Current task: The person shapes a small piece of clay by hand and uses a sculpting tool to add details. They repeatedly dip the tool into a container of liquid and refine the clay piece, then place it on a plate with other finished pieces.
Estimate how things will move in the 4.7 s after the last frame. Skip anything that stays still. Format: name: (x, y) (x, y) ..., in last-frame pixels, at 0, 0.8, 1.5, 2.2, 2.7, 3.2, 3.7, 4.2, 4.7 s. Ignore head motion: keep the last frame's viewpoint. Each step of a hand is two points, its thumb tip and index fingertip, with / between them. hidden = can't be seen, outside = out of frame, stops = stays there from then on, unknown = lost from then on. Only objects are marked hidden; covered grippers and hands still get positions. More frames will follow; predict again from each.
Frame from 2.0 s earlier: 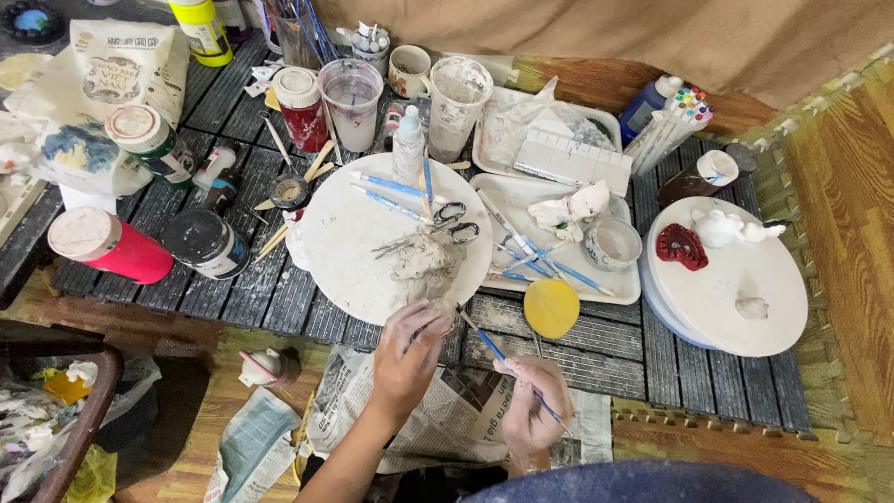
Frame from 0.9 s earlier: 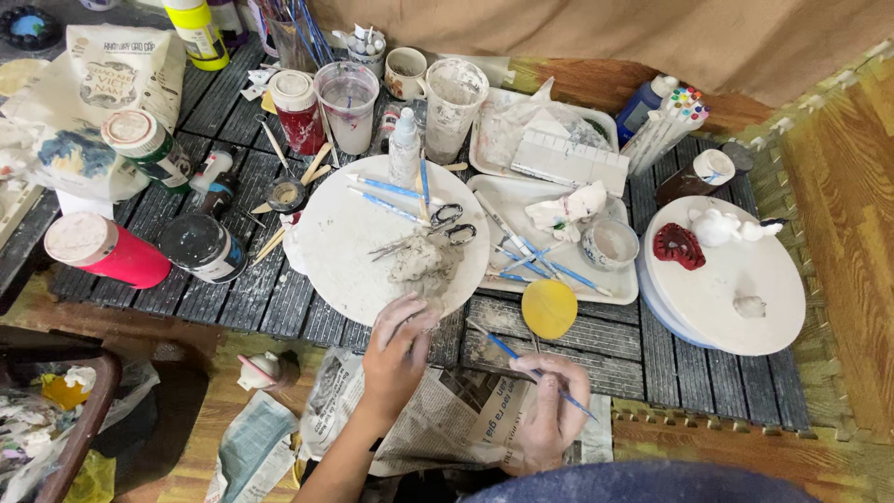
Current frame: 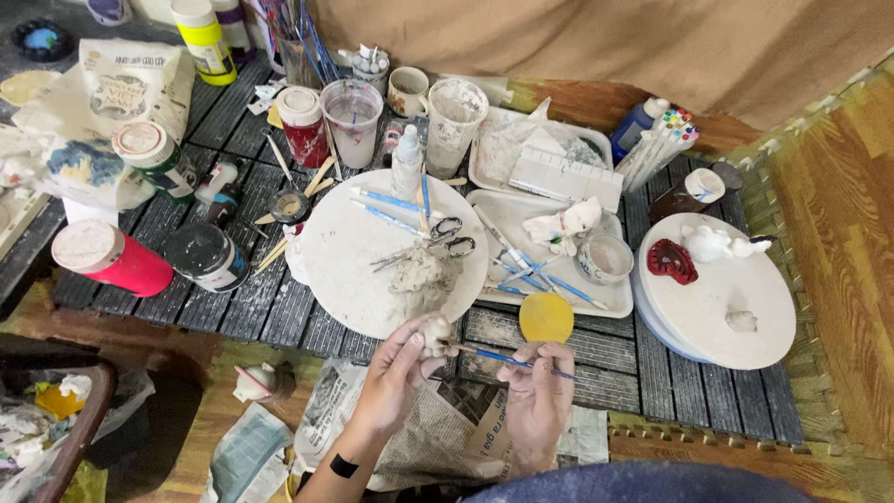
blue-handled brush: (514, 361) (516, 380) (513, 389) (513, 392) (528, 392) (526, 390) (533, 380) (533, 383) (557, 382)
left hand: (418, 334)/(439, 316) (438, 344)/(436, 312) (437, 350)/(424, 323) (439, 348)/(427, 327) (437, 350)/(430, 329) (436, 351)/(435, 327) (438, 349)/(430, 323) (437, 351)/(433, 325) (435, 347)/(413, 314)
right hand: (545, 365)/(542, 351) (540, 398)/(532, 375) (547, 409)/(531, 385) (541, 411)/(529, 390) (556, 405)/(551, 385) (552, 404)/(545, 380) (566, 386)/(558, 370) (565, 389)/(555, 373) (569, 378)/(573, 370)

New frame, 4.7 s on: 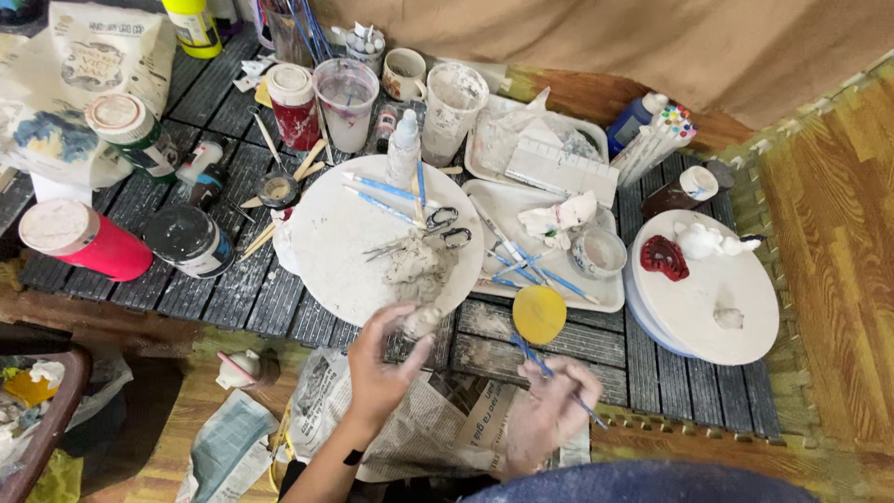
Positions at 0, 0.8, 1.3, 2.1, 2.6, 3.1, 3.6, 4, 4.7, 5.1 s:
small grey clay figure: (422, 321) (390, 319) (401, 322) (349, 280) (365, 239) (354, 239) (343, 232) (343, 226) stops
blue-handled brush: (553, 377) (468, 315) (446, 312) (550, 258) (571, 226) (386, 47) (351, 83) stops
left hand: (432, 338)/(412, 305) (372, 317)/(387, 302) (392, 327)/(388, 297) (358, 294)/(332, 263) (376, 252)/(354, 226) (372, 255)/(351, 222) (365, 243)/(341, 201) (358, 237)/(338, 202) (362, 237)/(339, 188) (353, 245)/(340, 194)
right hand: (565, 373)/(569, 366) (477, 354)/(470, 339) (441, 336)/(430, 308) (552, 307)/(554, 282) (625, 251)/(597, 223) (386, 18)/(385, 14) (426, 123)/(433, 68) (380, 284)/(385, 250) (370, 269)/(376, 253) (378, 270)/(379, 258)

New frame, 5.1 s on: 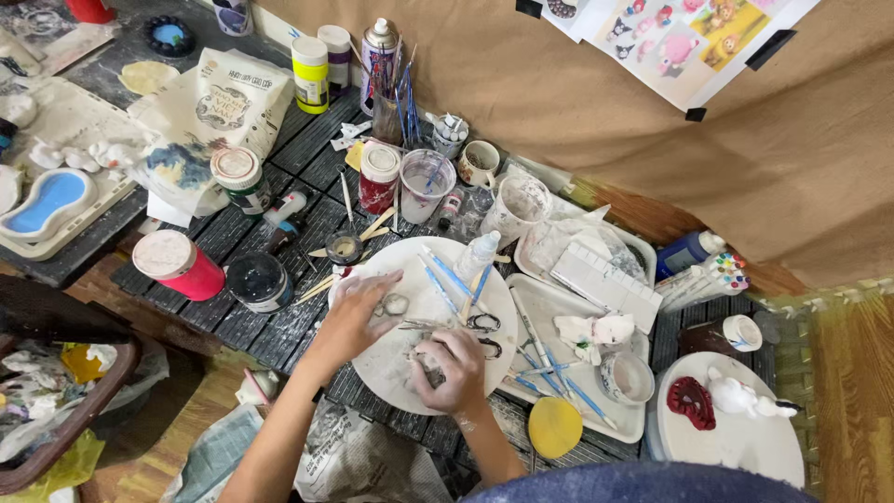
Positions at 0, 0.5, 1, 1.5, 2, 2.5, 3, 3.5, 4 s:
small grey clay figure: (394, 305) (397, 298) (428, 336) (434, 338) (438, 334) (461, 354) (478, 368) stops
left hand: (400, 325)/(401, 277) (394, 314)/(390, 272) (410, 333)/(434, 303) (421, 340)/(436, 307) (441, 355)/(438, 310) (465, 375)/(455, 323) (474, 387)/(468, 334) (480, 394)/(483, 342) (484, 398)/(485, 343)
right hand: (418, 360)/(422, 349) (418, 360)/(430, 333) (430, 370)/(453, 325) (440, 374)/(461, 330) (453, 371)/(462, 344) (487, 373)/(484, 346) (504, 373)/(490, 336) (506, 379)/(498, 341) (494, 381)/(495, 350)

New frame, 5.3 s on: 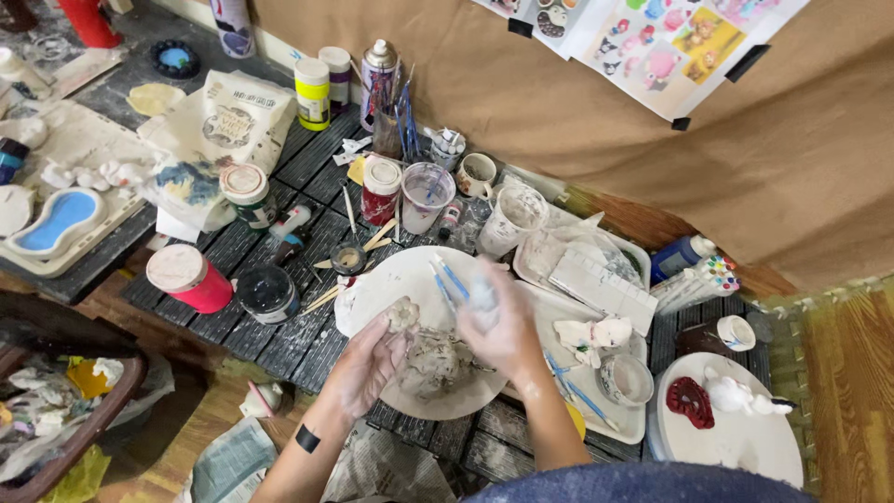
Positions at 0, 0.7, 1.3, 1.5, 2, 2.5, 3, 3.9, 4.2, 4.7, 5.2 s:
small grey clay figure: (402, 316) (403, 308) (402, 313) (400, 313) (397, 317) (430, 337) (436, 348) (442, 351) (446, 353) (444, 335) (439, 343)
small clear spray bottle: (482, 296) (442, 334) (449, 328) (476, 263) (434, 269) stops
left hand: (382, 318)/(404, 308) (388, 316)/(400, 291) (389, 322)/(401, 295) (386, 324)/(400, 295) (384, 329)/(396, 296) (420, 352)/(427, 313) (432, 367)/(437, 326) (432, 369)/(439, 331) (437, 370)/(445, 330) (441, 355)/(442, 314) (443, 364)/(438, 327)
right hand: (464, 308)/(488, 266) (434, 343)/(424, 305) (432, 329)/(435, 295) (451, 267)/(472, 238) (416, 284)/(432, 243) (421, 357)/(430, 312) (449, 344)/(448, 337) (443, 362)/(447, 334) (471, 339)/(456, 335) (457, 369)/(460, 339) (466, 373)/(464, 337)

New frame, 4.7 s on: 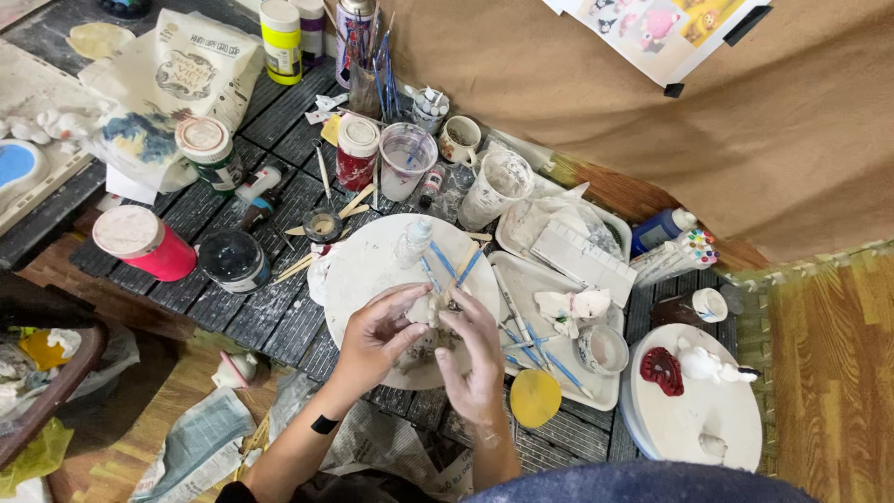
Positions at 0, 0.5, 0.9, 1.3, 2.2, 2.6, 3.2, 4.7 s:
small grey clay figure: (426, 310) (420, 319) (433, 322) (481, 337) (525, 370) (635, 450) (711, 467) (702, 432)
left hand: (424, 331)/(424, 288) (425, 340)/(420, 303) (438, 346)/(433, 304) (475, 359)/(489, 314) (521, 393)/(545, 348) (604, 454)/(638, 404) (575, 434)/(592, 399) (534, 417)/(544, 392)
right hand: (440, 344)/(443, 314) (449, 349)/(447, 312) (452, 338)/(457, 300) (494, 345)/(485, 318) (532, 375)/(519, 350) (612, 459)/(625, 426) (680, 464)/(707, 456) (673, 488)/(700, 489)

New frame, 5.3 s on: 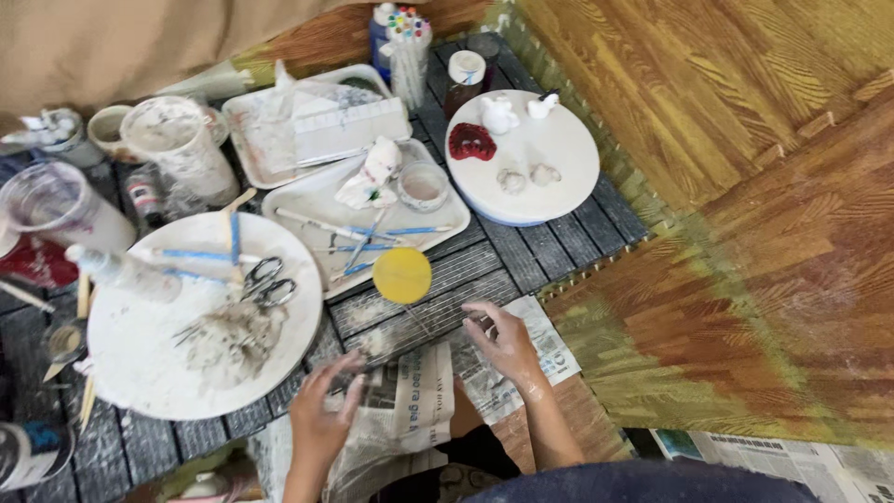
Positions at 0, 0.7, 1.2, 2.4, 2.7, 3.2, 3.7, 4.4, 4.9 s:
small grey clay figure: (511, 180) (511, 180) (517, 193) (498, 183) (503, 182) (507, 184) (505, 185) (498, 186) (491, 184)
left hand: (360, 380)/(351, 356) (265, 374)/(216, 350) (346, 343)/(329, 322) (491, 232)/(480, 188) (492, 233)/(484, 188) (497, 240)/(487, 190) (497, 243)/(487, 194) (501, 245)/(480, 189) (496, 239)/(467, 182)
right hand: (465, 323)/(465, 303) (383, 349)/(376, 335) (523, 209)/(538, 190) (495, 194)/(514, 183) (512, 194)/(519, 177) (500, 193)/(521, 181) (523, 196)/(525, 182) (499, 204)/(518, 178) (510, 189)/(508, 180)

